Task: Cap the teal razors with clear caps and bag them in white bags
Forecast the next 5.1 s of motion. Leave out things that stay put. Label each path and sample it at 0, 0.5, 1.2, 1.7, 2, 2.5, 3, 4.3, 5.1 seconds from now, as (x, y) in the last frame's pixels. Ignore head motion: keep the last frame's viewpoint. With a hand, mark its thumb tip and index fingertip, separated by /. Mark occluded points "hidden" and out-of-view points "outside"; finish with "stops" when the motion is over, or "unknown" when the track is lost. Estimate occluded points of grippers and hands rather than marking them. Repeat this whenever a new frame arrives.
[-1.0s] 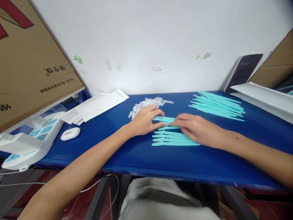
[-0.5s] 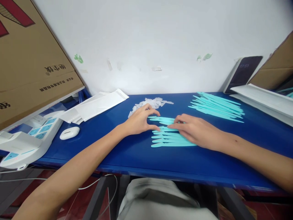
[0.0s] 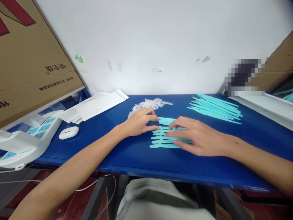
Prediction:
left hand: (160, 129)/(158, 122) (157, 126)/(157, 125) (152, 122)/(157, 121) (152, 123)/(157, 123) (154, 126)/(162, 125) (157, 126)/(161, 125) (158, 127)/(162, 124) (156, 125)/(163, 121) (159, 125)/(160, 125)
right hand: (175, 141)/(165, 137) (173, 145)/(166, 139) (174, 138)/(168, 137) (174, 133)/(169, 133) (173, 136)/(166, 135) (173, 131)/(167, 125) (171, 136)/(164, 125) (174, 121)/(168, 122) (176, 120)/(166, 120)

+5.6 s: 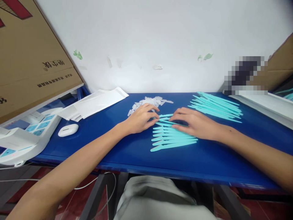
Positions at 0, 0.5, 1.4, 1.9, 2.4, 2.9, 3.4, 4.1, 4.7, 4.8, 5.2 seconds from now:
left hand: (158, 120)/(158, 121) (157, 119)/(158, 119) (159, 119)/(159, 119) (160, 122)/(162, 118) (160, 129)/(163, 119) (160, 130)/(163, 118) stops
right hand: (173, 126)/(168, 122) (176, 123)/(168, 120) (176, 121)/(172, 122) (177, 122)/(175, 122) (174, 129)/(168, 123) (172, 133)/(164, 124) (174, 130)/(166, 124) (174, 135)/(165, 131) (176, 142)/(166, 138) (176, 144)/(166, 141) (176, 149)/(166, 147)

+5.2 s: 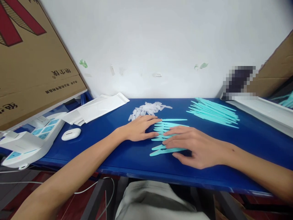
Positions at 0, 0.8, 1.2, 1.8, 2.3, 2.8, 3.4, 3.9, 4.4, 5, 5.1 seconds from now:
teal razor: (174, 120) (174, 120) (174, 121) (179, 120) (179, 120) (178, 115) (179, 115) (179, 113) (182, 111) (177, 115) (177, 114)
clear razor cap: hidden hidden hidden hidden hidden hidden (155, 113) (159, 111) (160, 109) (164, 113) (163, 112)
left hand: (158, 135)/(162, 121) (158, 131)/(162, 119) (147, 119)/(152, 112) (149, 121)/(153, 123) (152, 119)/(154, 120) (149, 113)/(153, 111) (154, 115)/(155, 115) (160, 109)/(157, 111) (159, 109)/(158, 111) (162, 113)/(162, 113) (158, 110)/(158, 111)
right hand: (174, 154)/(165, 152) (172, 144)/(164, 120) (177, 124)/(170, 119) (178, 119)/(179, 121) (176, 119)/(180, 123) (176, 116)/(177, 118) (177, 115)/(176, 116) (176, 114)/(176, 114) (179, 113)/(179, 112) (175, 116)/(172, 115) (175, 116)/(172, 115)

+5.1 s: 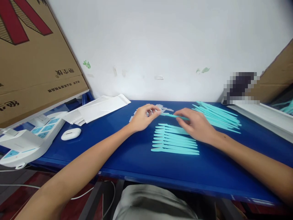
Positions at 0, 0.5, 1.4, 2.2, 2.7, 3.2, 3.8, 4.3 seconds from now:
teal razor: (179, 117) (178, 123) (175, 125) stops
teal razor: (175, 126) (175, 126) (178, 118) (180, 118) (179, 122) stops
clear razor cap: (165, 114) (165, 120) stops
clear razor cap: hidden hidden (157, 115) (162, 113) (165, 119) stops
left hand: (160, 112)/(160, 113) (151, 117)/(153, 116) (152, 121)/(157, 120) (161, 113)/(160, 112) (162, 116)/(163, 116) (152, 114)/(152, 117) (155, 117)/(154, 118) (150, 121)/(151, 122)
right hand: (177, 119)/(174, 117) (178, 124)/(173, 123) (180, 119)/(177, 119) (179, 118)/(175, 118) (178, 121)/(173, 121) (176, 124)/(172, 122) (176, 131)/(172, 132) (180, 129)/(174, 130)

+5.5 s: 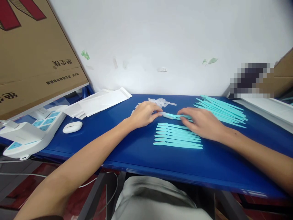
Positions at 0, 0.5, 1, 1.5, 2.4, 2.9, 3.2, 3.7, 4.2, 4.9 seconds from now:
teal razor: (176, 126) (176, 126) (176, 126) (178, 125) (180, 115) (181, 112) (181, 111) (181, 117) stops
clear razor cap: hidden hidden (156, 113) (157, 111) (160, 107) (161, 106) (165, 108) (167, 114) stops
left hand: (162, 115)/(163, 114) (160, 115)/(162, 108) (154, 114)/(156, 116) (154, 116)/(158, 117) (162, 103)/(158, 107) (162, 102)/(156, 108) (165, 105)/(159, 113) (157, 108)/(155, 107) (153, 114)/(153, 116) (161, 119)/(162, 120)
right hand: (182, 118)/(177, 117) (180, 117)/(176, 116) (179, 120)/(176, 120) (180, 124)/(179, 126) (183, 116)/(177, 114) (183, 114)/(177, 112) (183, 114)/(177, 112) (179, 121)/(176, 121) (179, 121)/(179, 118) (188, 124)/(178, 119)

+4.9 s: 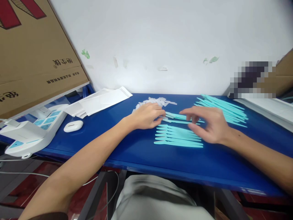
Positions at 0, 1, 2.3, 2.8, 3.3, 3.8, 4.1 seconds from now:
teal razor: (177, 128) hidden (180, 121) stops
left hand: (161, 118)/(162, 119) (163, 118)/(164, 119) (170, 121)/(169, 121) (164, 119)/(165, 119) (162, 118)/(163, 119) (162, 118)/(163, 119) (163, 119)/(164, 120)

